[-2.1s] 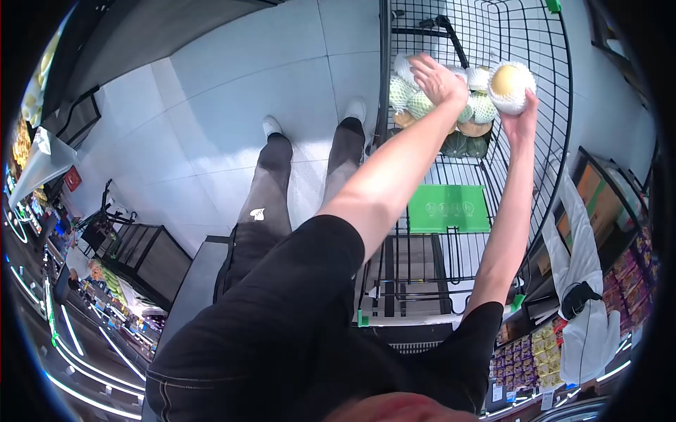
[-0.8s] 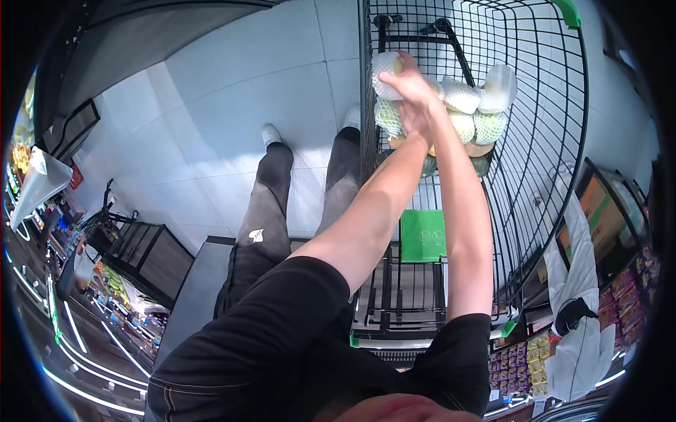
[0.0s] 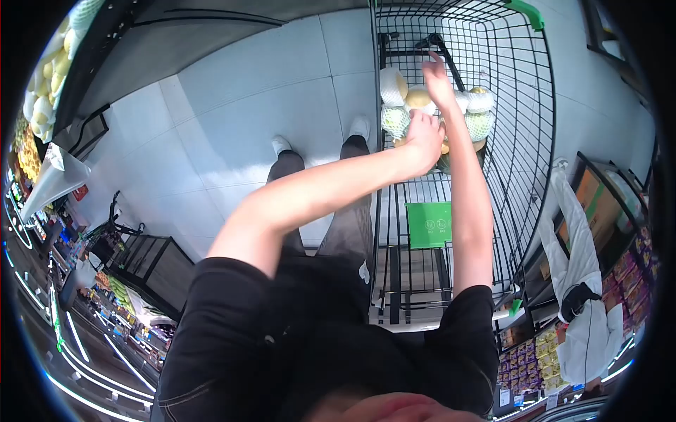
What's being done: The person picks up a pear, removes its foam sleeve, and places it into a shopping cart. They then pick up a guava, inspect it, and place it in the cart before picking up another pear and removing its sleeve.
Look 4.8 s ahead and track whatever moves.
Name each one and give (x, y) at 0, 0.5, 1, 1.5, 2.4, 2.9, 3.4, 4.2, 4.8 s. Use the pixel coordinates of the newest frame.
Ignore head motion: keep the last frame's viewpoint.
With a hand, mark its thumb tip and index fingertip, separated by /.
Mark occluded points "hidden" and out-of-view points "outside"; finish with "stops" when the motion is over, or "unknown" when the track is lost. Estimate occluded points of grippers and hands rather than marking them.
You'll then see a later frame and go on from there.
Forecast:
left hand: (430, 151)/(435, 130) (222, 198)/(224, 200) (185, 206)/(191, 204) (187, 188)/(192, 189) (104, 83)/(116, 74) unknown
right hand: (422, 63)/(430, 51) (374, 185)/(392, 173) (320, 188)/(340, 165) (313, 123)/(319, 124) (302, 84)/(309, 87) unknown

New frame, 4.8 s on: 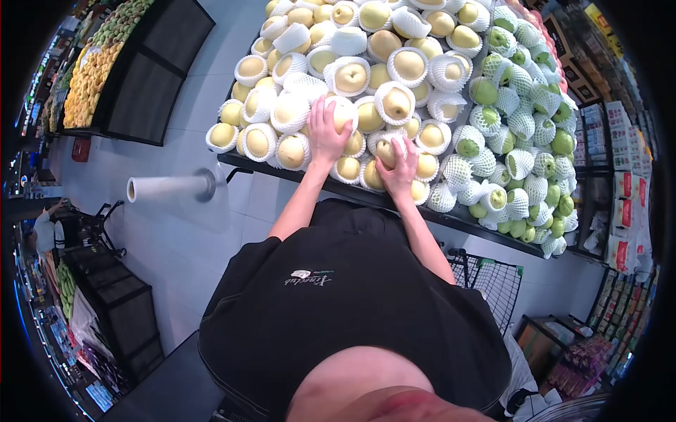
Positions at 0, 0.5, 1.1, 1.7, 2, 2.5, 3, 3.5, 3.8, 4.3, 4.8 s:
yellow pear: (339, 115) (341, 119) (341, 116) (310, 107) (299, 119) (331, 121) (352, 139) (372, 149) (371, 151) (355, 146) (339, 138)
white foam net sleeve: (341, 112) (341, 115) (341, 111) (339, 84) (341, 149) (341, 149) (341, 149) (341, 149) (333, 124) (335, 140) (343, 136)
left hand: (347, 121)/(334, 103) (352, 155)/(345, 132) (356, 128)/(334, 102) (292, 101)/(318, 94) (282, 106)/(305, 99) (331, 117)/(336, 110) (331, 141)/(337, 122) (340, 142)/(340, 125) (329, 121)/(328, 118) (327, 124)/(337, 117) (337, 148)/(337, 119)
right hand: (380, 159)/(394, 140) (384, 162)/(397, 142) (384, 162)/(396, 141) (381, 160)/(393, 140) (379, 159)/(391, 139) (344, 153)/(352, 141) (385, 133)/(360, 127) (380, 152)/(368, 142) (377, 154)/(370, 142) (368, 140)/(358, 130) (370, 140)/(358, 127)

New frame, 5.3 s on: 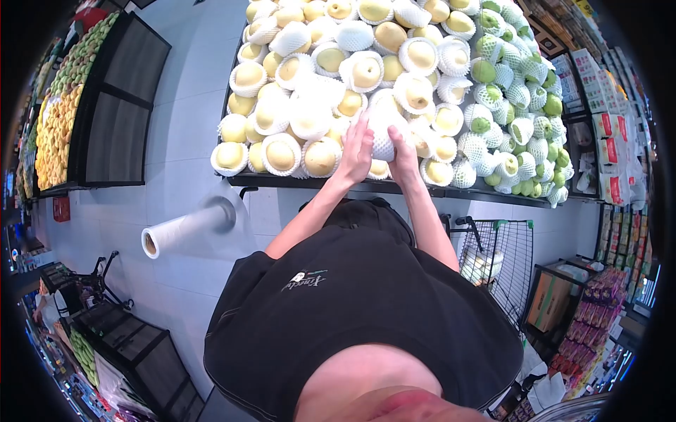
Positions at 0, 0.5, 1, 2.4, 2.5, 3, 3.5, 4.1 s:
yellow pear: (382, 131) (365, 111) (363, 113) hidden hidden hidden (363, 113) (363, 113)
white foam net sleeve: (383, 131) (372, 106) (366, 108) hidden hidden hidden (367, 108) (367, 108)
yellow pear: (309, 115) (309, 115) (307, 118) (365, 121) (371, 125) (373, 137) (310, 122) (324, 132)
white foam net sleeve: (311, 111) (311, 111) (309, 115) (370, 120) (379, 123) (387, 133) (390, 139) (385, 140)
left hand: (372, 133)/(369, 112) (312, 123)/(304, 106) (330, 130)/(312, 101) (363, 142)/(355, 113) (377, 146)/(380, 125) (383, 158)/(374, 115) (281, 117)/(321, 101) (305, 130)/(329, 109)
right hand: (389, 129)/(389, 113) (358, 132)/(369, 91) (359, 129)/(377, 93) (382, 121)/(362, 110) (399, 120)/(370, 109) (386, 136)/(369, 124) (408, 127)/(397, 118) (399, 129)/(387, 121)

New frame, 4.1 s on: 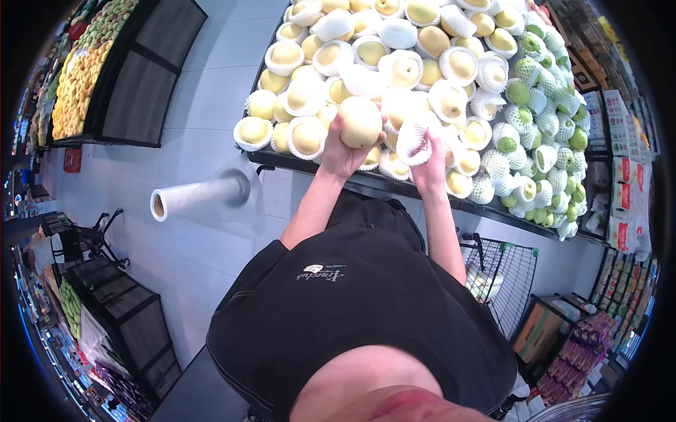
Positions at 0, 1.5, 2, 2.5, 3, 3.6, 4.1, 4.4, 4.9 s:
yellow pear: (358, 122) (341, 108) (366, 117) (398, 139) (403, 140) (397, 132) (415, 139) (420, 130) (433, 136)
white foam net sleeve: (415, 141) (409, 144) (404, 142) (423, 126) (423, 120) (431, 122) (434, 119) stops
left hand: (341, 116)/(366, 100) (317, 98)/(341, 93) (391, 134)/(354, 97) (409, 164)/(396, 118) (412, 147)/(393, 104) (386, 115)/(398, 116) (407, 117)/(420, 121) (414, 124)/(425, 122) (416, 121)/(421, 112)
right hand: (431, 133)/(419, 124) (423, 138)/(412, 130) (421, 135)/(409, 123) (423, 142)/(402, 125) (428, 139)/(406, 123) (416, 133)/(427, 123) (440, 145)/(439, 140) (456, 138)/(454, 132) (433, 137)/(443, 123)

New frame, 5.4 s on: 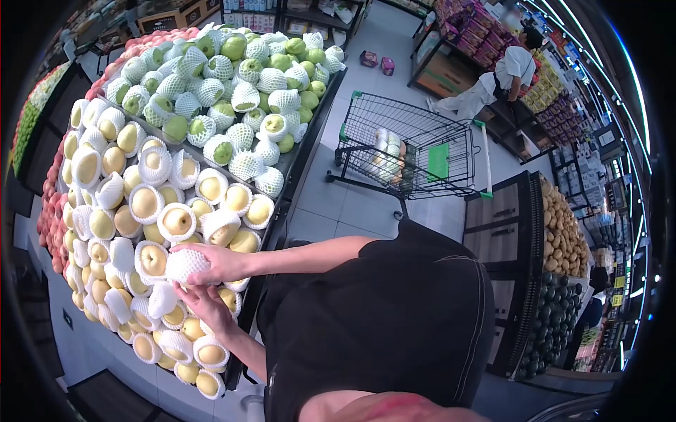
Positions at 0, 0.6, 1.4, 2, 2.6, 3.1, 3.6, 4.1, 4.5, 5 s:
yellow pear: (190, 268) (201, 278) (188, 282) (188, 284) (194, 280) (190, 285) (192, 274) (229, 284) (374, 282) (446, 252)
white foam net sleeve: (187, 267) (194, 269) (181, 280) (182, 281) (187, 278) (183, 282) (185, 272) (227, 278) (370, 277) (444, 248)
left hand: (191, 285)/(179, 277) (202, 293)/(189, 273) (188, 295)/(168, 287) (194, 295)/(174, 285) (199, 299)/(176, 284) (199, 298)/(180, 283) (208, 289)/(186, 271) (228, 298)/(209, 274) (369, 289)/(337, 257) (429, 258)/(402, 227)
right hand: (191, 284)/(175, 252) (191, 244)/(175, 246) (200, 282)/(181, 257) (199, 289)/(181, 260) (200, 283)/(186, 262) (196, 287)/(185, 266) (203, 270)/(191, 256) (249, 231)/(236, 263) (357, 243)/(328, 270) (429, 219)/(392, 248)

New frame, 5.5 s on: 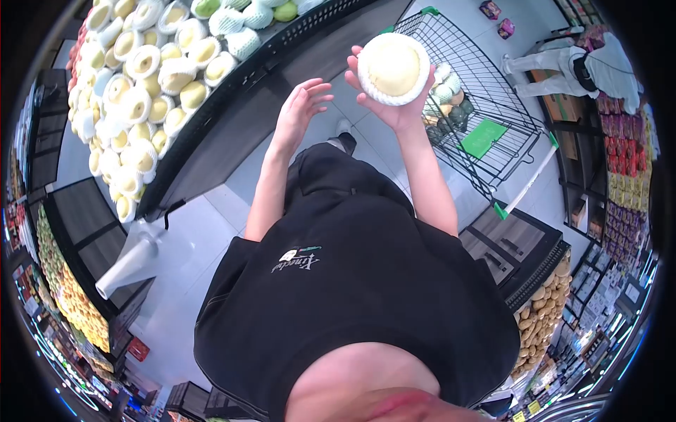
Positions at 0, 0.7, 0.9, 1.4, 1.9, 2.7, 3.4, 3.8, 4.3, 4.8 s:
yellow pear: (394, 68) (462, 58) (473, 53) (468, 69) (414, 71) (408, 79) (416, 74) stops
white foam net sleeve: (394, 72) (462, 61) (473, 56) (469, 71) (414, 72) (410, 81) (416, 74) stops
left hand: (304, 88)/(322, 80) (355, 49)/(364, 54) (343, 69)/(349, 71) (345, 197)/(347, 194) (382, 257)/(384, 260) (388, 251)/(389, 252) (364, 224)/(364, 226) (349, 230)/(353, 232) (328, 229)/(331, 229) (288, 212)/(292, 214)
right hand: (437, 65)/(362, 49) (485, 51)/(461, 34) (494, 46)/(469, 36) (479, 59)/(464, 60) (418, 78)/(411, 63) (407, 83)/(399, 71) (456, 114)/(458, 105) (445, 126)/(449, 114) (423, 174)/(423, 167) (375, 143)/(377, 143)

